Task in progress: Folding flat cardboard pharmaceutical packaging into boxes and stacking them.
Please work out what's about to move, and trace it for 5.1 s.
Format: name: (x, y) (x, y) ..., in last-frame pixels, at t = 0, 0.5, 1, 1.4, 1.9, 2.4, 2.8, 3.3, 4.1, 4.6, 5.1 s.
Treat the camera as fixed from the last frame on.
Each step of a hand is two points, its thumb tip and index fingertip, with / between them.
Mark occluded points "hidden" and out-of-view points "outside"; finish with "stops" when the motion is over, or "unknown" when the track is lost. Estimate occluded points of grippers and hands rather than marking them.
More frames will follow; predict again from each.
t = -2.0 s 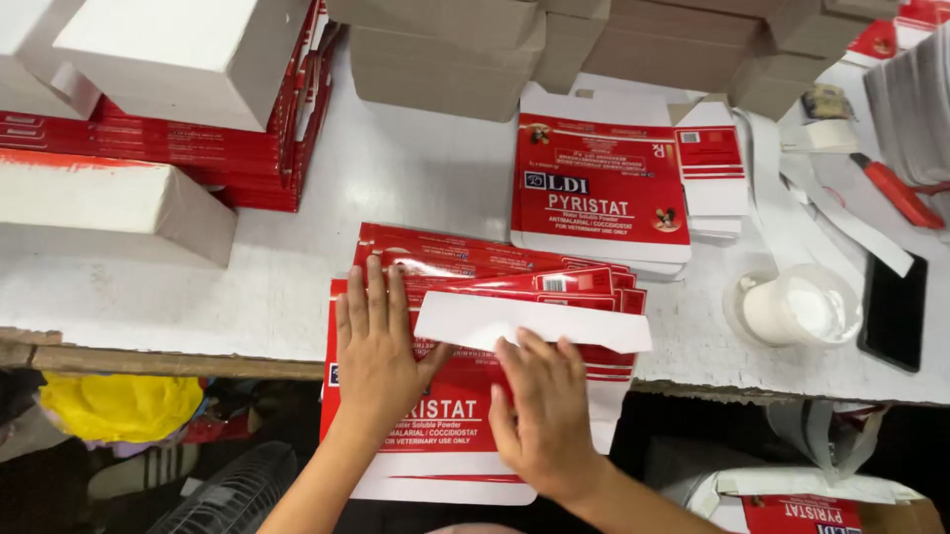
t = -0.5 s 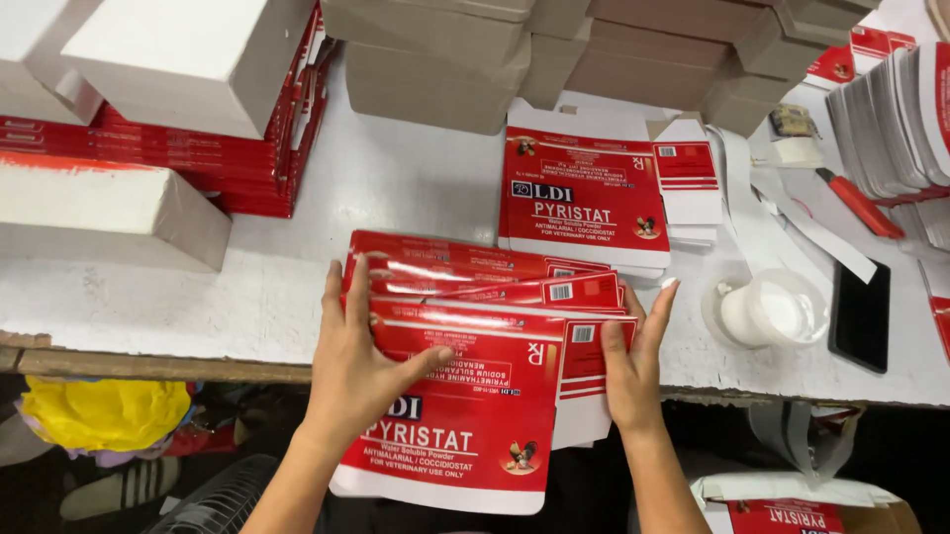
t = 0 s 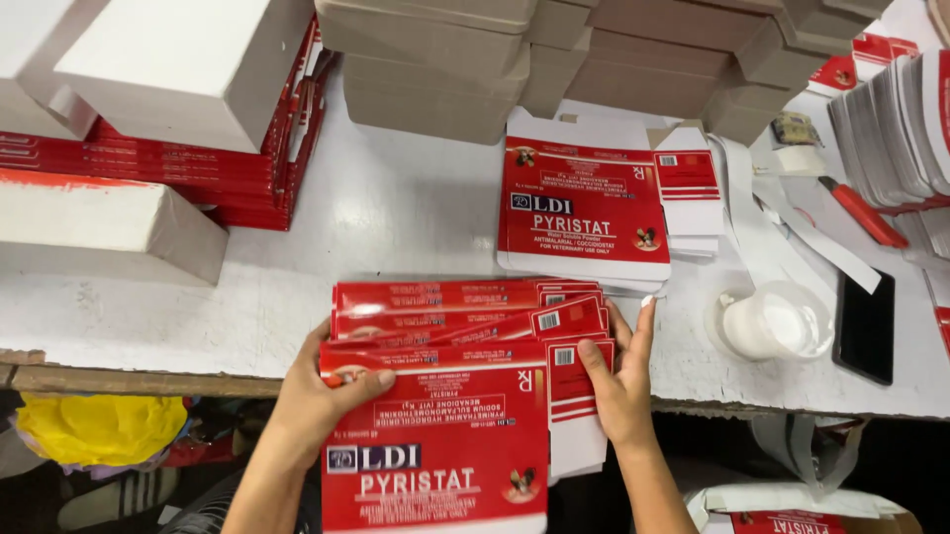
stack of red Pyristat cartons: (460, 398) (446, 395) (447, 312) (462, 301) (364, 253) (379, 231) (385, 273) (411, 280) (432, 289) stops
left hand: (388, 373)/(341, 319) (323, 433)/(256, 352) (341, 368)/(288, 288) (387, 411)/(114, 202) (337, 349)/(242, 206) (376, 312)/(330, 241) (428, 305)/(428, 227) (397, 346)/(361, 208) (297, 346)/(203, 209) (222, 308)/(184, 187) (242, 353)/(253, 219)
right hand: (587, 341)/(651, 299) (627, 403)/(655, 273) (568, 348)/(676, 232) (578, 322)/(764, 148) (485, 217)/(554, 117) (542, 193)/(544, 151) (900, 237)/(874, 148) (493, 350)/(522, 217) (609, 355)/(692, 164) (581, 317)/(693, 199) (579, 319)/(687, 204)

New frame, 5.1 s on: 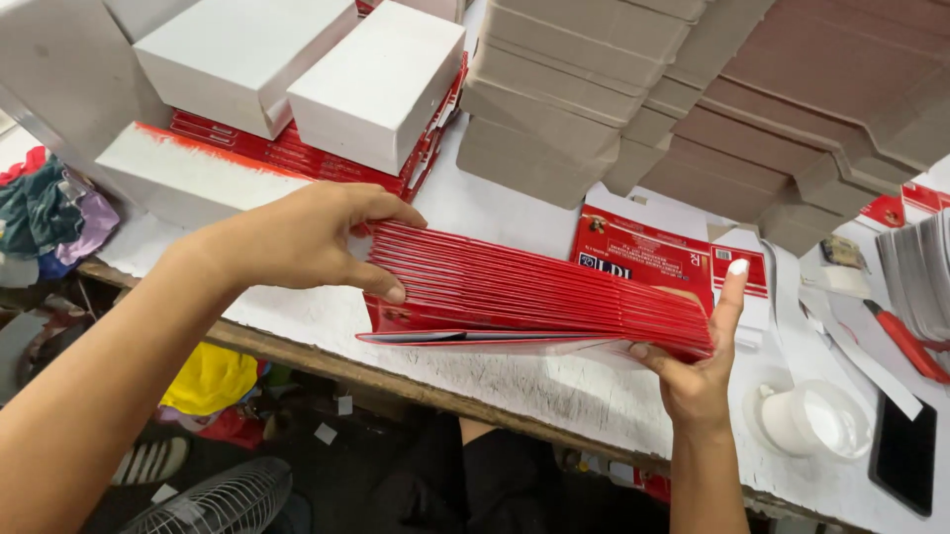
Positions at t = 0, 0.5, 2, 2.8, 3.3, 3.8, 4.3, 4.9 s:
left hand: (401, 307)/(419, 219) (403, 297)/(406, 229) (306, 340)/(299, 337) (475, 298)/(496, 223) (479, 316)/(481, 244) (479, 317)/(476, 240) (483, 309)/(475, 224) (483, 308)/(476, 224)
right hand: (640, 349)/(742, 271) (638, 345)/(741, 263) (638, 347)/(734, 259) (631, 344)/(726, 258) (751, 386)/(809, 295) (782, 413)/(870, 362) (836, 476)/(888, 446) (828, 456)/(835, 456)

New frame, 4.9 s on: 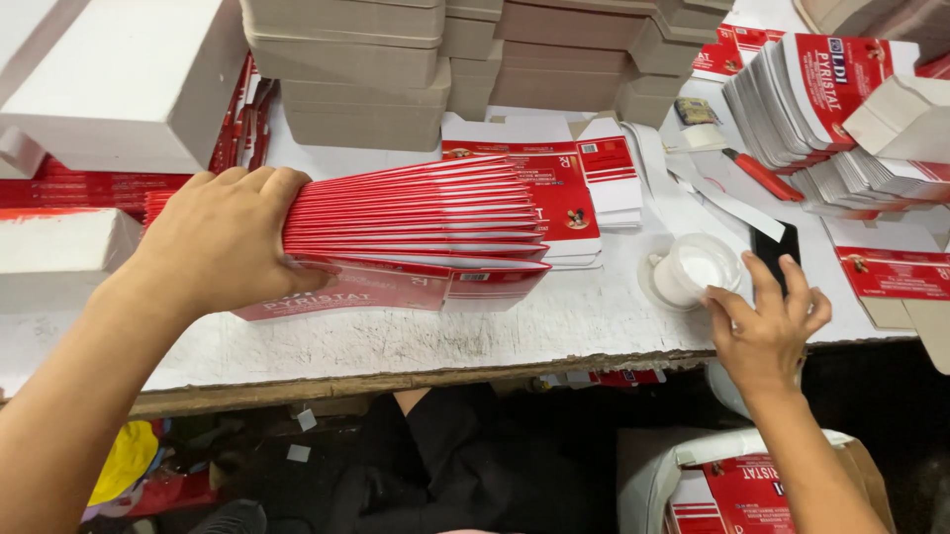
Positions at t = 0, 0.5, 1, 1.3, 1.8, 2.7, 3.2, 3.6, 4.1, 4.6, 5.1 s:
stack of red Pyristat cartons: (371, 234) (373, 250) (375, 251) (374, 248) (373, 250) (383, 251) (376, 251) (377, 251) (374, 247) (364, 260) (365, 273)
left hand: (334, 278)/(298, 190) (331, 281)/(298, 194) (322, 292)/(293, 202) (319, 295)/(291, 204) (321, 295)/(293, 205) (333, 295)/(302, 200) (326, 294)/(296, 200) (330, 293)/(299, 197) (327, 301)/(299, 201) (336, 306)/(299, 225) (333, 311)/(300, 242)
right hand: (709, 304)/(714, 302) (681, 387)/(725, 394) (623, 388)/(643, 362) (620, 387)/(637, 373) (551, 400)/(581, 373) (663, 369)/(654, 382) unknown

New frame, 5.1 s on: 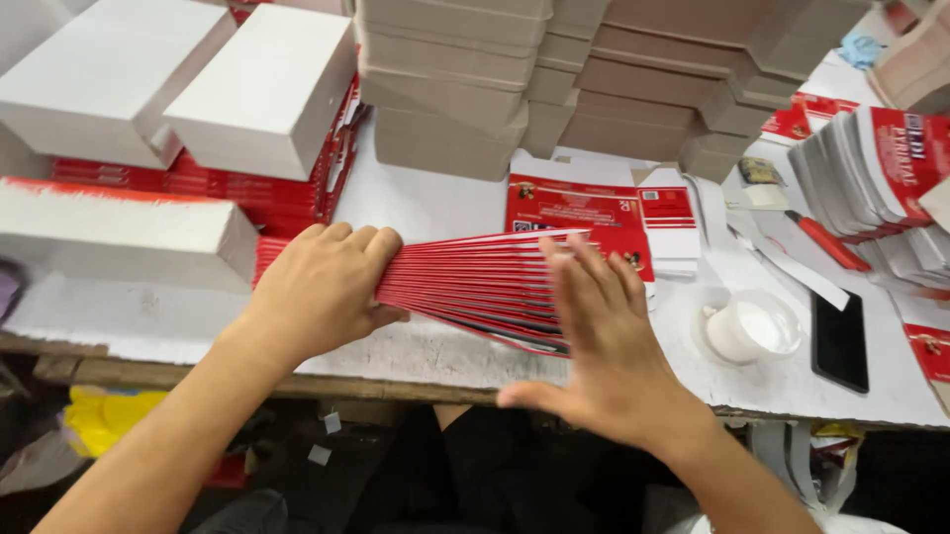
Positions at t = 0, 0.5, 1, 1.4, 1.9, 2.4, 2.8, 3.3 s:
stack of red Pyristat cartons: (438, 286) (414, 366) (406, 316) (406, 335) (415, 346) (413, 349) (471, 349) (485, 349)
left hand: (405, 318)/(386, 252) (382, 357)/(379, 279) (384, 296)/(363, 250) (393, 314)/(365, 253) (395, 317)/(368, 256) (383, 313)/(365, 255) (282, 97)/(232, 42) (323, 94)/(224, 11)
right hand: (518, 376)/(572, 246) (505, 340)/(509, 227) (460, 269)/(463, 219) (465, 314)/(463, 256) (517, 309)/(560, 279) (503, 312)/(543, 261) (566, 327)/(624, 280) (589, 344)/(656, 306)

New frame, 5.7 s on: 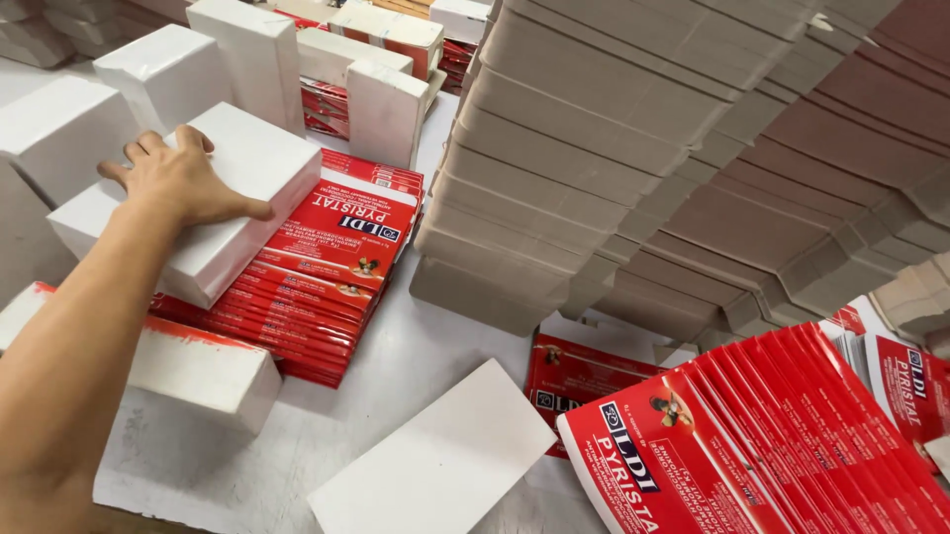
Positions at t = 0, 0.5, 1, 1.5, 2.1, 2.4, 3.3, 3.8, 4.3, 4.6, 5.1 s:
stack of red Pyristat cartons: hidden (787, 490) (838, 518) outside (295, 472) (201, 372) (281, 193) (284, 215) (251, 229) (270, 223) (267, 232)
wide white block: (193, 200) (236, 209) (449, 497) (444, 504) (437, 514) stops
left hand: (267, 221)/(198, 147) (302, 226)/(210, 131) outside/(463, 422) outside/(423, 481) outside/(150, 488) (100, 426)/(86, 369) (208, 198)/(200, 180) (205, 193)/(39, 190) (303, 261)/(287, 209) (307, 265)/(302, 211) (306, 262)/(285, 203)

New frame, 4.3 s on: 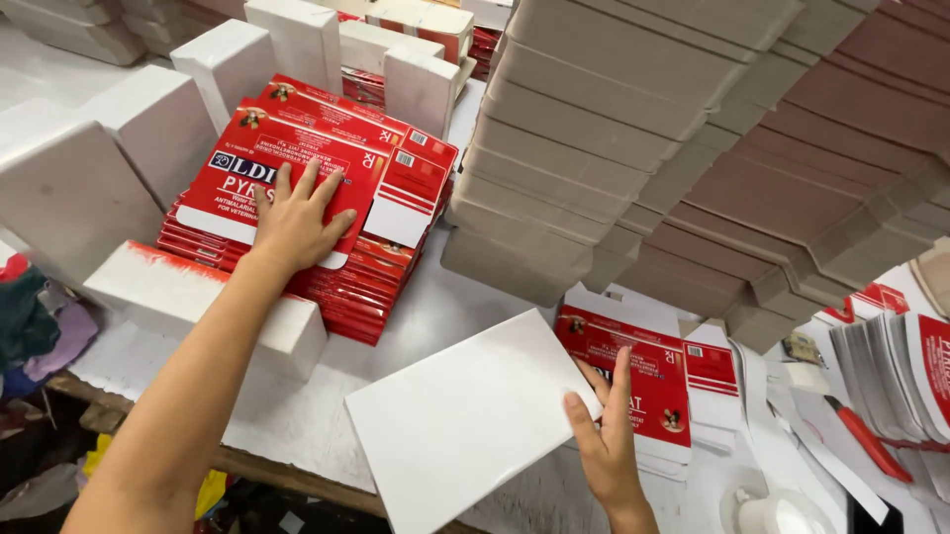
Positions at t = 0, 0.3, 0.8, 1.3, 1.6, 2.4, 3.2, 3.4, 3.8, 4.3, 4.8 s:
stack of red Pyristat cartons: (312, 178) (326, 174) (327, 176) (330, 193) stops
narrow white block: (435, 530) (435, 530) (435, 530) (435, 530) (435, 530) (435, 530) (435, 530) (484, 433) (432, 411) (403, 168) (393, 191)
wide white block: (472, 418) (472, 418) (472, 418) (477, 408) (472, 433) (278, 88) (326, 165) stops
left hand: (352, 215)/(337, 169) (355, 219)/(350, 172) (356, 212)/(338, 161) (512, 479)/(508, 334) (497, 467)/(455, 339) (336, 115)/(293, 50) (504, 507)/(501, 387) (496, 481)/(499, 373) (412, 422)/(372, 313) (439, 190)/(406, 139) (421, 200)/(399, 165)
right hand: (573, 392)/(623, 349) (586, 379)/(624, 336) (599, 379)/(657, 329) (655, 437)/(705, 430) (648, 450)/(696, 439) (592, 427)/(636, 398) (615, 451)/(771, 445) (619, 471)/(681, 439) (637, 500)/(687, 483) (626, 485)/(675, 474) (626, 479)/(662, 451)

